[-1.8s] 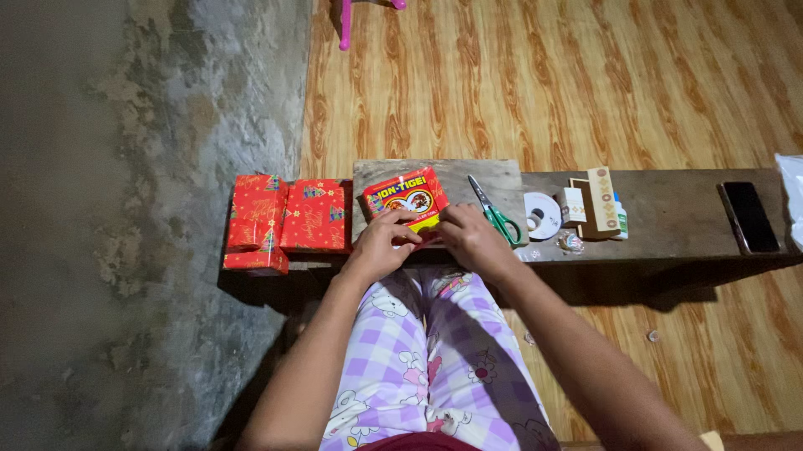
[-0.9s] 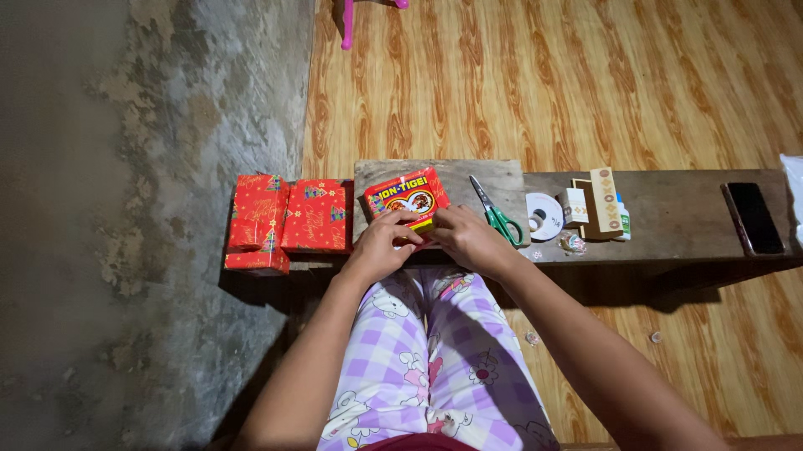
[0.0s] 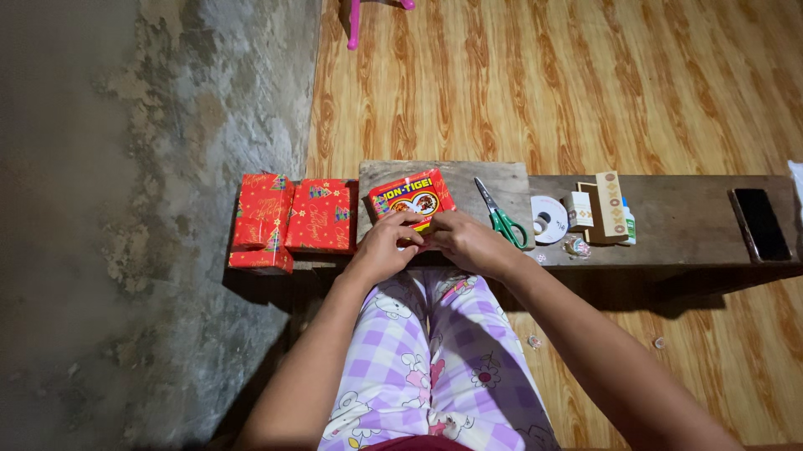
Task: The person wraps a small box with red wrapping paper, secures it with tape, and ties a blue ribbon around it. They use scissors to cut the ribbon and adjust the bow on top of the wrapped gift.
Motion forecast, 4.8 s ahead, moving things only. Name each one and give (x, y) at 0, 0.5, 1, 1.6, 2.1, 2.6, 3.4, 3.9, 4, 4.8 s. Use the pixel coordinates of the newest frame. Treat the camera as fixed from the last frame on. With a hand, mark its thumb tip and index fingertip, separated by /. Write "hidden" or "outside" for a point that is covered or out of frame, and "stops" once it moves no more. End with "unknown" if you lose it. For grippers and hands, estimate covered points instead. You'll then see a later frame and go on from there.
green-handled scissors: (499, 214) (499, 214) (499, 214) (499, 214) (499, 214) (499, 214) (506, 245) (446, 291) (446, 289) (444, 276)
small yellow tape roll: hidden hidden (423, 234) (437, 227) (441, 225) (433, 220) (425, 223) stops
left hand: (416, 251)/(420, 244) (417, 252)/(420, 245) (414, 258)/(424, 246) (415, 258)/(423, 248) (420, 250)/(433, 239) (434, 225)/(431, 218) (428, 229)/(422, 224) stops
right hand: (437, 253)/(425, 246) (436, 253)/(427, 248) (443, 245)/(430, 232) (458, 237)/(439, 224) (449, 230)/(443, 219) (453, 229)/(445, 217) (499, 263)/(493, 250) (456, 299)/(429, 300) (454, 296)/(427, 296) (457, 279)/(422, 282)

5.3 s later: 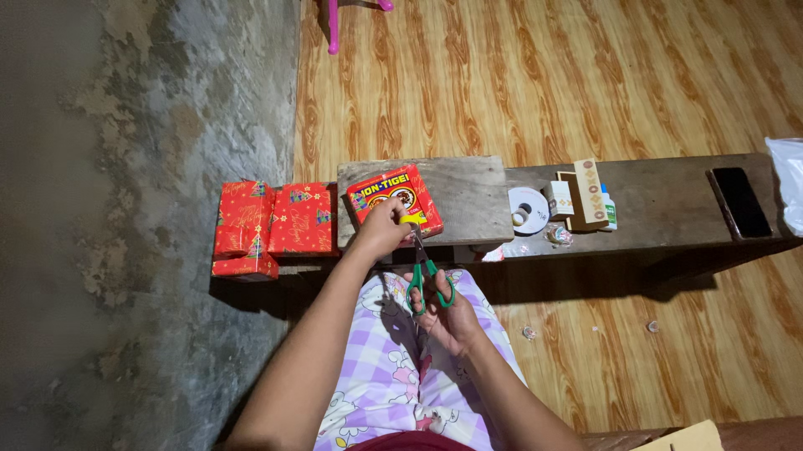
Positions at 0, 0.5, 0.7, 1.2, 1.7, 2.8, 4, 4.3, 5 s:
small box in red wrapping paper: (395, 204) (395, 204) (395, 204) (395, 204) (395, 204) (397, 212) (399, 222) (410, 217) (410, 217)
green-handled scissors: (425, 268) (424, 271) (435, 258) (469, 209) (460, 202) stops
small yellow tape roll: (406, 219) (405, 220) (403, 220) (399, 216) (391, 215) (339, 204) (342, 182) (338, 211) (357, 224)
left hand: (411, 226)/(404, 221) (408, 228)/(403, 222) (410, 227)/(402, 220) (403, 220)/(398, 215) (395, 218)/(390, 212) (345, 201)/(336, 204) (347, 186)/(335, 183) (342, 213)/(331, 214) (361, 225)/(352, 225)
right hand: (444, 270)/(409, 277) (439, 271)/(409, 277) (450, 262)/(422, 265) (485, 237)/(484, 220) (443, 255)/(416, 227) (418, 191)/(419, 179) (432, 225)/(434, 202) (441, 242)/(450, 232) (439, 245)/(446, 228)

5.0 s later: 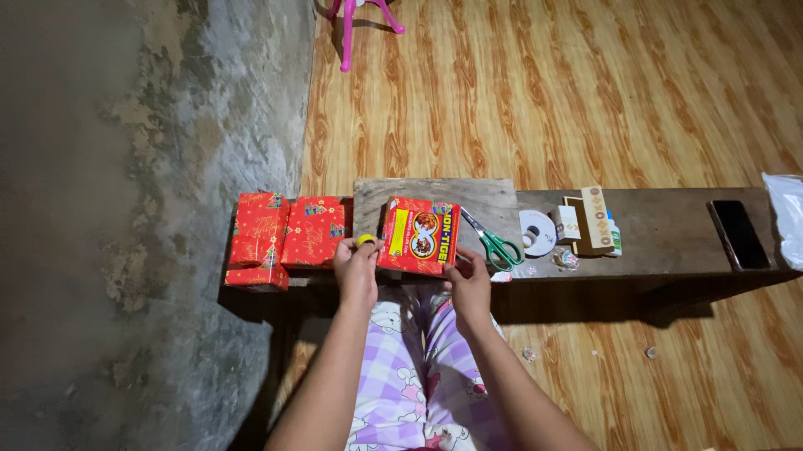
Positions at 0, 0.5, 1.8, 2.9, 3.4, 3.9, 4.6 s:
small box in red wrapping paper: (419, 237) (417, 218) (409, 224) (426, 248) (431, 263) (439, 274) (443, 240)
small yellow tape roll: (366, 241) (361, 227) (426, 255) (477, 195) (478, 206) (458, 227) (462, 196)
left hand: (370, 242)/(362, 242) (365, 230)/(355, 228) (428, 262)/(422, 253) (407, 228)/(398, 214) (408, 239)/(404, 233) (423, 249)/(416, 229) (435, 231)/(443, 214)
right hand: (447, 266)/(455, 249) (446, 253)/(465, 226) (440, 270)/(442, 257) (493, 199)/(493, 201) (493, 210)/(493, 213) (472, 226)/(473, 228) (477, 198)/(479, 197)

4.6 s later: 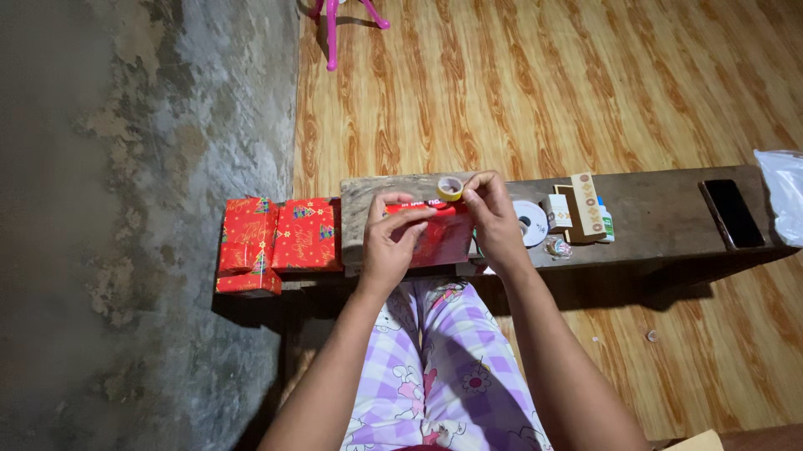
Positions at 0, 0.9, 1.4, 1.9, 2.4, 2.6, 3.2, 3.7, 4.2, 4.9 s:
small box in red wrapping paper: (433, 234) (420, 219) (420, 218) (413, 221) (413, 221) (413, 221) (413, 221) (410, 220) (411, 218) (420, 212)
small yellow tape roll: (450, 189) (417, 197) (412, 195) hidden hidden hidden hidden hidden (385, 184) (376, 190)
left hand: (424, 226)/(431, 208) (403, 212)/(399, 195) (417, 203)/(406, 197) (403, 197)/(387, 214) (404, 189)/(386, 214) (404, 200)/(380, 215) (400, 203)/(381, 215) (399, 196)/(386, 205) (402, 189)/(384, 194) (393, 190)/(381, 191)
right hand: (465, 190)/(468, 189) (429, 188)/(432, 187) (424, 186)/(427, 187) (423, 194)/(427, 193) (425, 192)/(429, 190) (421, 191)/(424, 189) (422, 190)/(422, 190) (421, 205)/(407, 197) (423, 219)/(405, 206) (480, 267)/(491, 241)

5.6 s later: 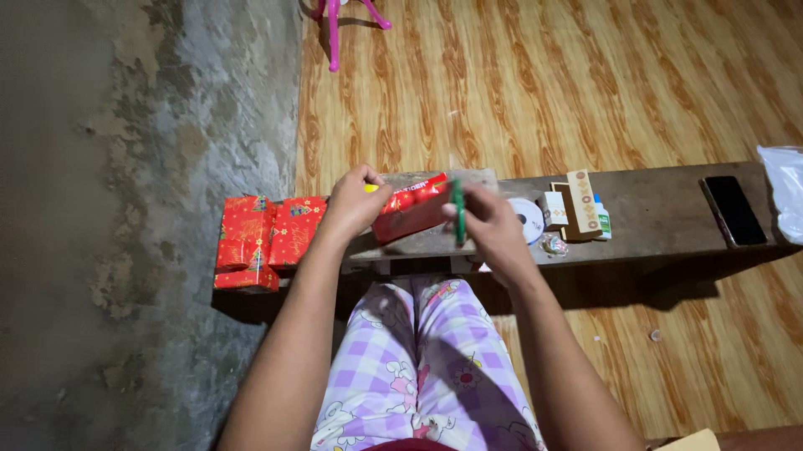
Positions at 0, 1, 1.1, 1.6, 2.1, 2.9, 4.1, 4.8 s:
green-handled scissors: (458, 200) (409, 237) (408, 236) (470, 188) (472, 215) (465, 212) stops
small yellow tape roll: (371, 188) (374, 191) (373, 189) (370, 187) (372, 184) (312, 203) hidden (398, 251)
left hand: (386, 189)/(376, 188) (390, 194)/(374, 190) (388, 195)/(372, 189) (399, 194)/(370, 186) (400, 190)/(380, 198) (333, 187)/(329, 196) (352, 229)/(359, 232) (401, 253)/(390, 232)
right hand: (446, 215)/(446, 200) (410, 243)/(397, 250) (406, 244)/(397, 250) (468, 199)/(457, 195) (481, 238)/(492, 223) (431, 198)/(427, 191) (447, 240)/(446, 221) (412, 255)/(400, 258)

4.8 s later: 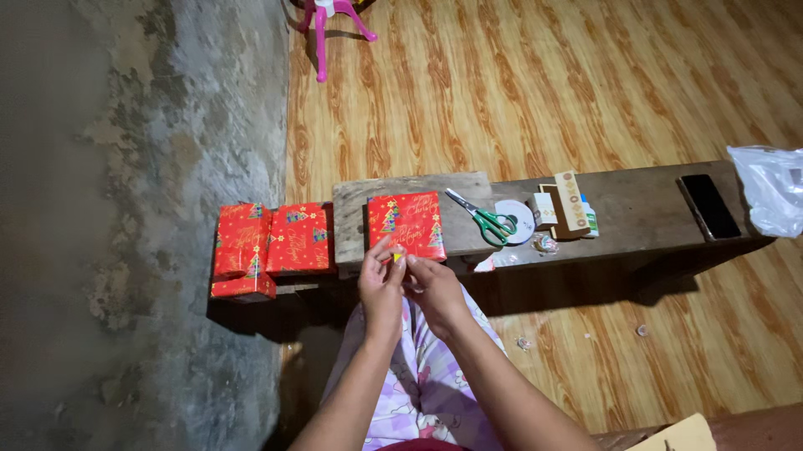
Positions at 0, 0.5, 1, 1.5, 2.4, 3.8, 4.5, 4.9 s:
green-handled scissors: (483, 219) (483, 219) (483, 219) (483, 219) (483, 219) (483, 219) (448, 206) (464, 214)
small yellow tape roll: (398, 256) (458, 217) (481, 185) hidden hidden hidden (490, 181) (490, 181)
left hand: (401, 257)/(389, 237) (385, 248)/(389, 231) (375, 259)/(380, 246) (440, 184)/(434, 167) (462, 174)/(454, 176) (348, 264)/(339, 247) (349, 265)/(341, 248) (341, 281)/(338, 271)
right hand: (412, 259)/(400, 263) (461, 222)/(463, 223) (482, 192)/(481, 191) (474, 192)/(471, 184) (466, 176)/(472, 179) (479, 184)/(487, 150) (477, 246)/(469, 227) (472, 237)/(484, 223)

